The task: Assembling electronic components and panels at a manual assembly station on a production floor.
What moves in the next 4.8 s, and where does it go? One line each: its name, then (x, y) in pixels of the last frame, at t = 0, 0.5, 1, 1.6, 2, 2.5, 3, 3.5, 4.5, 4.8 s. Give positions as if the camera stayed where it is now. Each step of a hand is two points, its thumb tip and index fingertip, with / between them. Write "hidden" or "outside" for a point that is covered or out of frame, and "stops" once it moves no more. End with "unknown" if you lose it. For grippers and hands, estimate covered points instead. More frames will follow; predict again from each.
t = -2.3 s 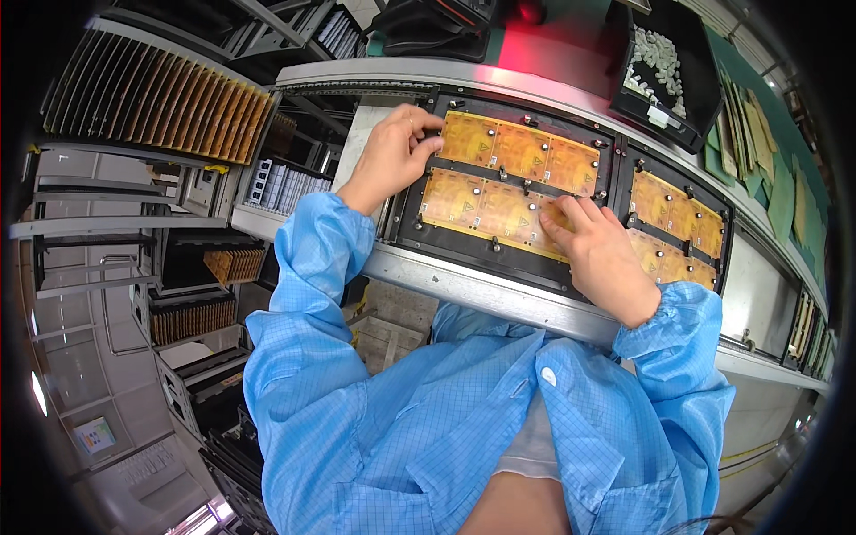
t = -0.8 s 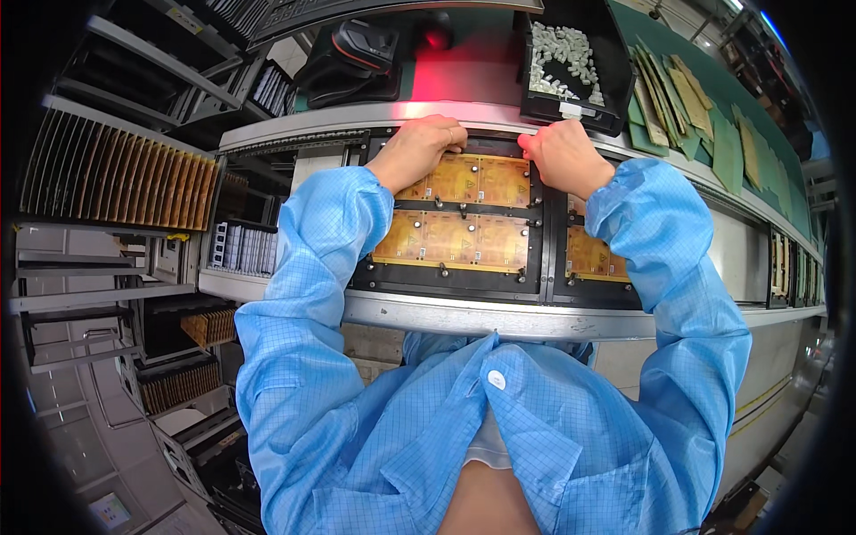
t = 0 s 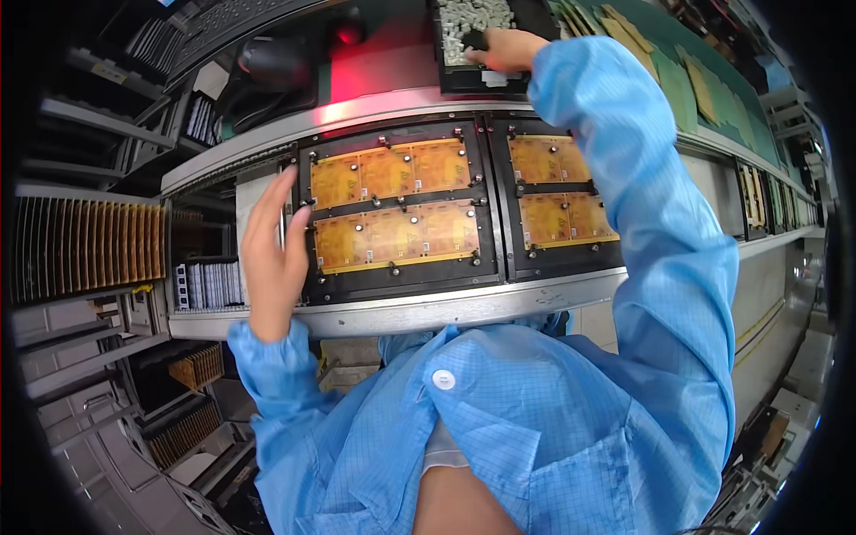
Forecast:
handful of small white connectors: hidden hidden (501, 29) (583, 140) (565, 165) stops
handful of small white connectors: hidden hidden hidden hidden hidden hidden hidden (547, 47) (551, 83) (499, 130)
left hand: (298, 211)/(292, 173) (517, 310)/(534, 277) (532, 289)/(522, 268) (507, 276)/(510, 269) (500, 275)/(500, 270) (502, 274)/(505, 266) (530, 198)/(552, 185) (343, 201)/(367, 165) (400, 306)/(393, 279) (406, 308)/(404, 281)
right hand: (464, 60)/(486, 44) (457, 60)/(453, 51) (495, 31)/(490, 24) (562, 128)/(547, 125) (555, 135)/(540, 134) (572, 137)/(559, 141) (568, 191)/(554, 188) (536, 62)/(528, 47) (555, 59)/(532, 67) (493, 99)/(475, 118)

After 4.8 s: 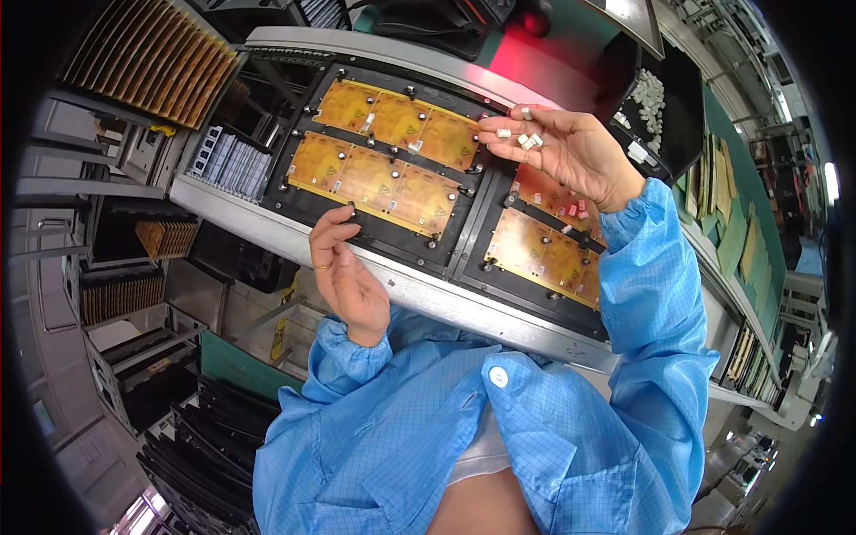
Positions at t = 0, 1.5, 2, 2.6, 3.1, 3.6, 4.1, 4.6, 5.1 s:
handful of small white connectors: (524, 136) (426, 139) stops
small white connector: hidden hidden (570, 164) (571, 171) (584, 180) (586, 184) (588, 184) (600, 188) (600, 188)
small white connector: hidden hidden (648, 235) (662, 233) (663, 240) (663, 240) (659, 235) (622, 207) (617, 206)
left hand: (342, 252)/(355, 226) (553, 184)/(552, 170) (562, 166)/(556, 160) (549, 164)/(555, 160) (568, 177)/(569, 171) (571, 180)/(574, 173) (574, 181)/(577, 174) (567, 206)/(567, 197) (547, 235)/(560, 223)
right hand: (534, 104)/(506, 112) (583, 207)/(585, 194) (650, 224)/(646, 224) (664, 235)/(658, 226) (661, 241)/(655, 225) (660, 241)/(656, 224) (655, 238)/(655, 222) (626, 212)/(622, 202) (620, 207)/(616, 197)

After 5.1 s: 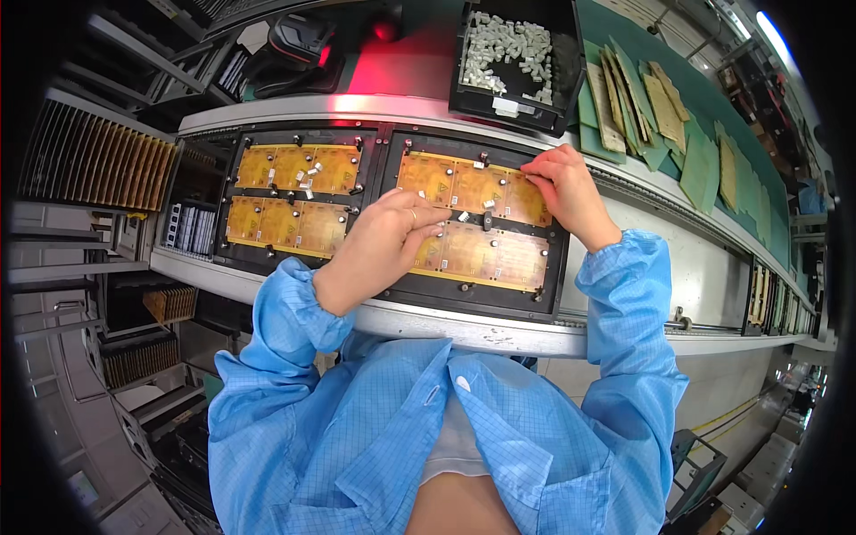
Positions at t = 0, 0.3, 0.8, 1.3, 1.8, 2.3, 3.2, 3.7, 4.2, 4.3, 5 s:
small white connector: hidden hidden hidden hidden (567, 212) (558, 219) (525, 234) (525, 232) hidden hidden hidden
small white connector: hidden hidden hidden hidden hidden hidden (450, 181) (422, 203) (423, 215) stops
small white connector: hidden hidden hidden hidden hidden hidden hidden (429, 195) (429, 195) (429, 197) (460, 137)
left hand: (434, 228)/(446, 213) (456, 246)/(465, 236) (447, 223)/(448, 208) (462, 231)/(467, 211) (465, 230)/(470, 219) (467, 234)/(472, 225) (448, 187)/(449, 176) (415, 205)/(418, 197) (416, 217)/(420, 208) (417, 218)/(420, 207) (416, 226)/(428, 212)
right hand: (535, 176)/(526, 167) (535, 178)/(530, 169) (531, 187)/(522, 171) (532, 198)/(530, 189) (569, 221)/(569, 208) (562, 227)/(561, 216) (535, 242)/(531, 234) (540, 234)/(534, 215) (475, 207)/(464, 194) (454, 205)/(443, 192) (466, 135)/(461, 133)

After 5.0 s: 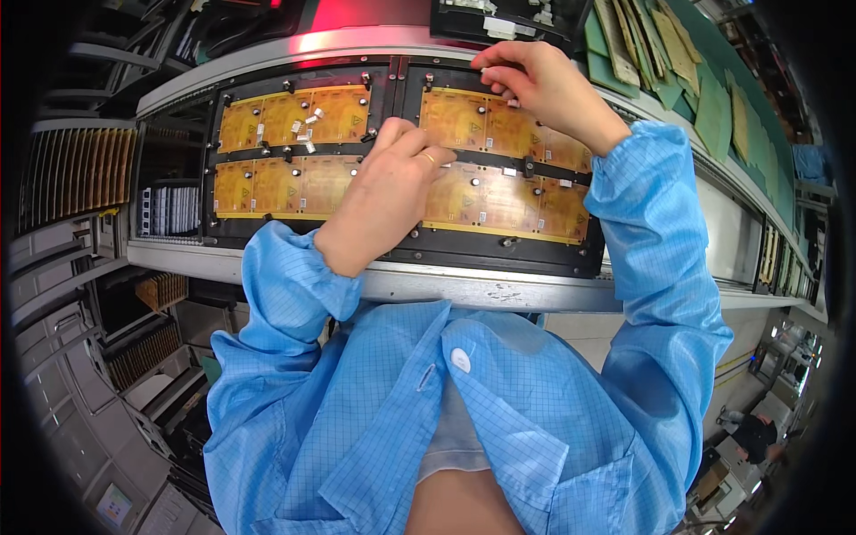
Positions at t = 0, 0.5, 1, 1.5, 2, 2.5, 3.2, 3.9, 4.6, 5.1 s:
green rectangular plate: hidden hidden hidden hidden hidden hidden (728, 113) (440, 132) (477, 127) (477, 127)
tan perforated strip: hidden hidden hidden outside (670, 9) outside outside stops
large green sheet: hidden hidden hidden hidden hidden hidden hidden hidden (625, 3) (645, 26)
small white connector: (484, 71) (451, 89) (452, 92) (468, 83) (468, 83) (468, 83) (468, 83) hidden hidden hidden
left hand: (435, 174)/(449, 157) (376, 204)/(382, 183) (382, 233)/(397, 212) (353, 245)/(369, 220) (352, 235)/(366, 217) (343, 240)/(356, 220) (348, 233)/(364, 213) (353, 248)/(368, 236) (338, 250)/(354, 236) (331, 240)/(347, 226)
right hand: (487, 69)/(479, 66) (464, 91)/(455, 80) (472, 98)/(459, 92) (603, 42)/(619, 26) (689, 43)/(694, 49) (620, 44)/(625, 31) (717, 143)/(720, 148) (458, 206)/(499, 169) (593, 108)/(626, 86) (680, 57)/(680, 58)

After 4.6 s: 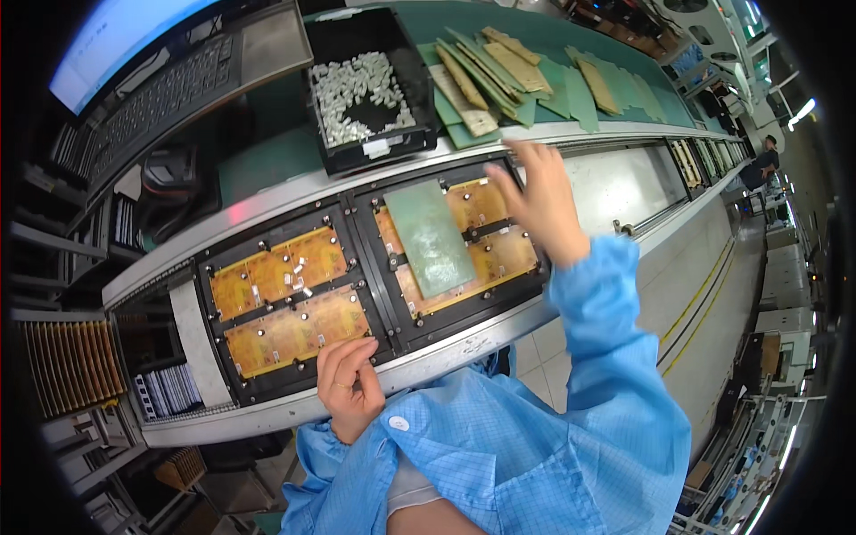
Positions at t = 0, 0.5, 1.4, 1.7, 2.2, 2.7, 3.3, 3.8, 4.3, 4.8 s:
black carrier tray with orange circuit panels: (289, 302) (289, 302) (289, 302) (289, 302) (289, 302) (289, 302) (298, 294) (316, 288) stops
black carrier tray with orange circuit panels: (457, 241) (457, 241) (457, 241) (457, 241) (457, 241) (457, 239) (548, 199) (530, 214) stops
narrow brown strip: hidden (483, 95) (478, 90) (501, 119) (499, 207) (499, 229) stops
large green sheet: (484, 75) (501, 69) (489, 69) stops
small white connector: hidden hidden hidden hidden hidden hidden hidden hidden (266, 267) (278, 242)
left hand: (361, 361)/(372, 344) (352, 356)/(362, 340) (345, 359)/(354, 343) (345, 360)/(354, 344) (344, 362)/(354, 347) (334, 362)/(344, 346) (227, 365)/(234, 364) (255, 295)/(238, 275) (266, 279)/(263, 270) (271, 246)/(272, 236)
right hand: (493, 170)/(509, 140) (537, 78)/(538, 77) (478, 109)/(491, 106) (504, 147)/(513, 129) (496, 243)/(504, 219) (544, 239)/(544, 218) (609, 215)/(609, 193) (397, 238)/(374, 224) (343, 231)/(332, 224) (377, 204)/(376, 193)

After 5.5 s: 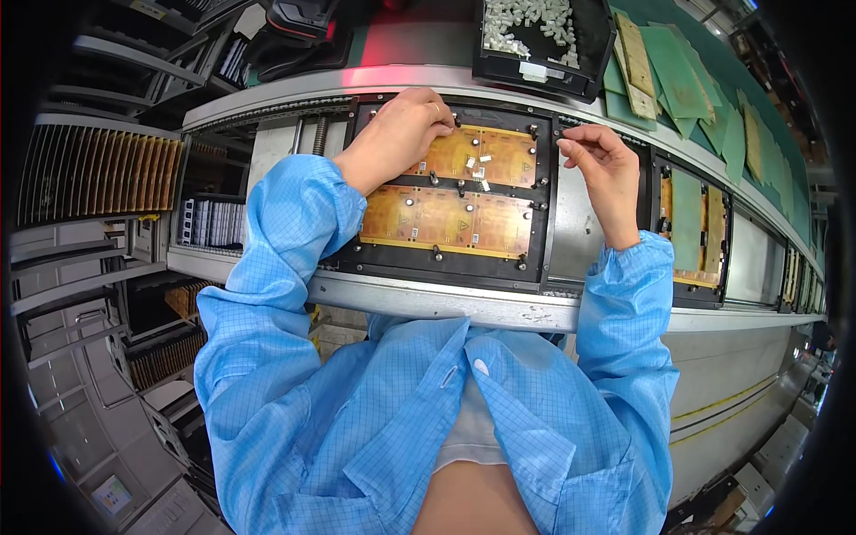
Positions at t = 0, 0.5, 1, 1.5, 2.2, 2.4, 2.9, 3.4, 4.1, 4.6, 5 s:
small white connector: (451, 126) (459, 129) (468, 133) stops
small white connector: (562, 142) (497, 131) (510, 132) (525, 142) stops
small white connector: hidden hidden (420, 159) (418, 181) (456, 192) (458, 193) (464, 193) (469, 194) stops
small white connector: hidden hidden hidden (503, 187) (549, 176) (554, 171) (551, 172) (547, 182) (522, 194) (526, 195) hidden
small white connector: hidden hidden hidden hidden (480, 163) (480, 163) (480, 163) (480, 163) (490, 167) (435, 155) (413, 175)
left hand: (444, 132)/(446, 126) (483, 159)/(487, 144) (420, 162)/(424, 153) (422, 185)/(431, 173) (442, 197)/(454, 185) (444, 197)/(459, 181) (442, 202)/(475, 171) (449, 198)/(468, 183) (489, 159)/(489, 151) (436, 164)/(438, 151) (406, 180)/(407, 171)
right hand: (564, 143)/(564, 133) (514, 131)/(506, 121) (518, 136)/(516, 124) (507, 192)/(499, 176) (550, 180)/(545, 168) (556, 174)/(550, 163) (555, 175)/(547, 163) (549, 186)/(542, 175) (530, 197)/(525, 180) (534, 197)/(528, 182) (520, 184)/(514, 170)

